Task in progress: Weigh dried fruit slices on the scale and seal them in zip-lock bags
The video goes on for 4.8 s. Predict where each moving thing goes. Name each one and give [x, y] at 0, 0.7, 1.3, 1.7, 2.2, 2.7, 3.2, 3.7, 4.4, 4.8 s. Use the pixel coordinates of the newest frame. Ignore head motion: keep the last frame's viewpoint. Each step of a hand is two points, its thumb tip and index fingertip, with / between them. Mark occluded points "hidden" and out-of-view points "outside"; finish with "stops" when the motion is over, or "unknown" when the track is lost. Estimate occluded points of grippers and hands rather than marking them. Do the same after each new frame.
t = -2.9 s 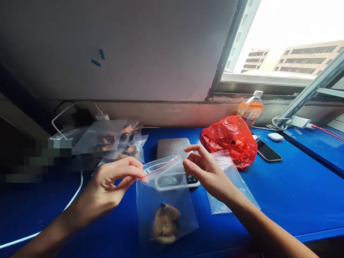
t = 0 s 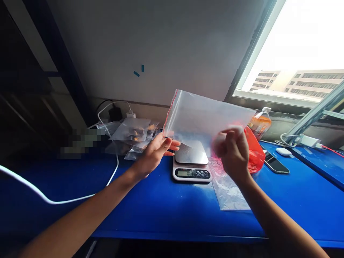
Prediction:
clear zip-lock bag with red seal: [207, 125] [190, 199] [187, 180] [184, 203] [190, 217] [183, 200] [179, 160] [241, 188] [242, 181] [242, 181]
clear zip-lock bag with red seal: [132, 130] [132, 130] [132, 130] [132, 130] [132, 130] [132, 130] [132, 130] [132, 130] [152, 127] [200, 173]
left hand: [174, 136]/[176, 135] [181, 157]/[177, 164] [173, 148]/[172, 154] [179, 159]/[178, 165] [190, 172]/[189, 174] [176, 157]/[175, 165] [155, 136]/[155, 145] [180, 159]/[177, 169] [150, 132]/[149, 133] [181, 178]/[183, 184]
right hand: [229, 129]/[224, 134] [205, 154]/[211, 166] [204, 154]/[212, 168] [198, 167]/[198, 167] [193, 172]/[194, 171] [199, 163]/[203, 161] [220, 144]/[218, 139] [238, 145]/[248, 162] [241, 138]/[245, 141] [208, 159]/[203, 158]

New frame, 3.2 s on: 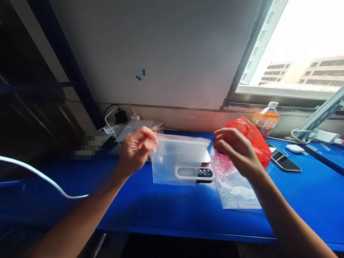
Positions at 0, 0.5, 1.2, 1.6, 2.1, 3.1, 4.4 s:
clear zip-lock bag with red seal: [177, 159] [240, 186] [241, 179] stops
clear zip-lock bag with red seal: [134, 129] [134, 129] [153, 128] [201, 172] [192, 184] [175, 195] [206, 149]
left hand: [154, 137]/[154, 145] [179, 158]/[177, 167] [151, 132]/[150, 133] [182, 177]/[183, 182] [190, 176]/[194, 172] [185, 172]/[184, 176] [179, 161]/[179, 157]
right hand: [218, 142]/[217, 137] [237, 142]/[248, 159] [243, 135]/[248, 138] [207, 157]/[203, 157] [195, 173]/[197, 165] [189, 180]/[189, 182] [220, 163]/[217, 151]

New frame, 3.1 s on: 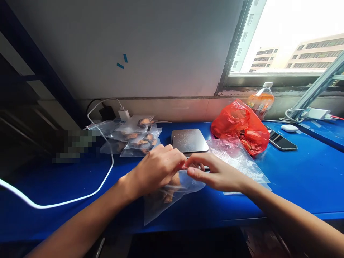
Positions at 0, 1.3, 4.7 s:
clear zip-lock bag with red seal: [171, 190] [199, 134] [191, 130]
left hand: [181, 164]/[181, 168] [172, 152]/[171, 148] [165, 133]/[161, 141]
right hand: [186, 172]/[186, 174] [218, 149]/[214, 137] [198, 149]/[183, 155]

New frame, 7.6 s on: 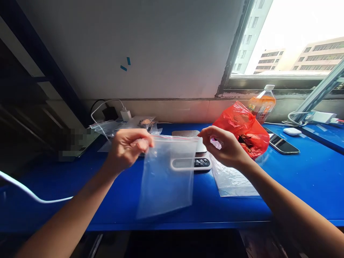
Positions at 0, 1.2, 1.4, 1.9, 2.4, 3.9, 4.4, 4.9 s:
clear zip-lock bag with red seal: [168, 176] [234, 164] stops
clear zip-lock bag: [138, 125] [138, 127] [137, 128] [193, 163] [197, 180] [191, 212] [191, 204] [177, 211]
left hand: [147, 138]/[150, 147] [140, 133]/[142, 124] [138, 131]/[137, 131] [194, 193]/[195, 190] [174, 155]/[176, 150] [185, 171]/[184, 175] [176, 156]/[171, 161] [182, 164]/[178, 168]
right hand: [205, 142]/[201, 138] [229, 132]/[233, 132] [226, 129]/[230, 125] unknown

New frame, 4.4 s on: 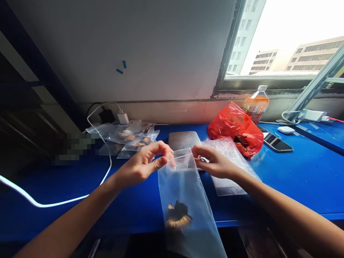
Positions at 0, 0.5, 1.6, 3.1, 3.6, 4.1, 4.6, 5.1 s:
clear zip-lock bag: [187, 204] [174, 212] [302, 119] hidden [258, 113] [258, 110] [235, 107] [204, 101]
left hand: [172, 157]/[168, 162] [179, 165]/[174, 170] [169, 149]/[167, 136] [181, 176]/[185, 179] [180, 180]/[185, 181] [180, 176]/[186, 177] [212, 119]/[204, 98] [161, 125]/[155, 115]
right hand: [190, 161]/[191, 163] [195, 167]/[204, 178] [297, 143]/[319, 132] unknown

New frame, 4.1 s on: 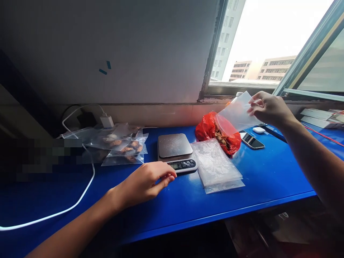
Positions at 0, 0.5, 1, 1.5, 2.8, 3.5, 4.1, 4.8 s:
clear zip-lock bag: [236, 115] [217, 113] [189, 107] [161, 109] [149, 167] [155, 177] [151, 195] [163, 216]
left hand: [171, 179]/[177, 179] [199, 124]/[191, 104] [151, 130]/[145, 121] [193, 171]/[187, 160] [144, 143]/[150, 136] [143, 137]/[143, 145] [153, 149]/[149, 158] [162, 162]/[162, 168]
right hand: [252, 109]/[248, 105] [241, 110]/[242, 109] [217, 126]/[217, 129] [186, 127]/[187, 131] [176, 141]/[181, 148] [181, 150]/[187, 154] [174, 156]/[171, 150] [165, 164]/[168, 157]

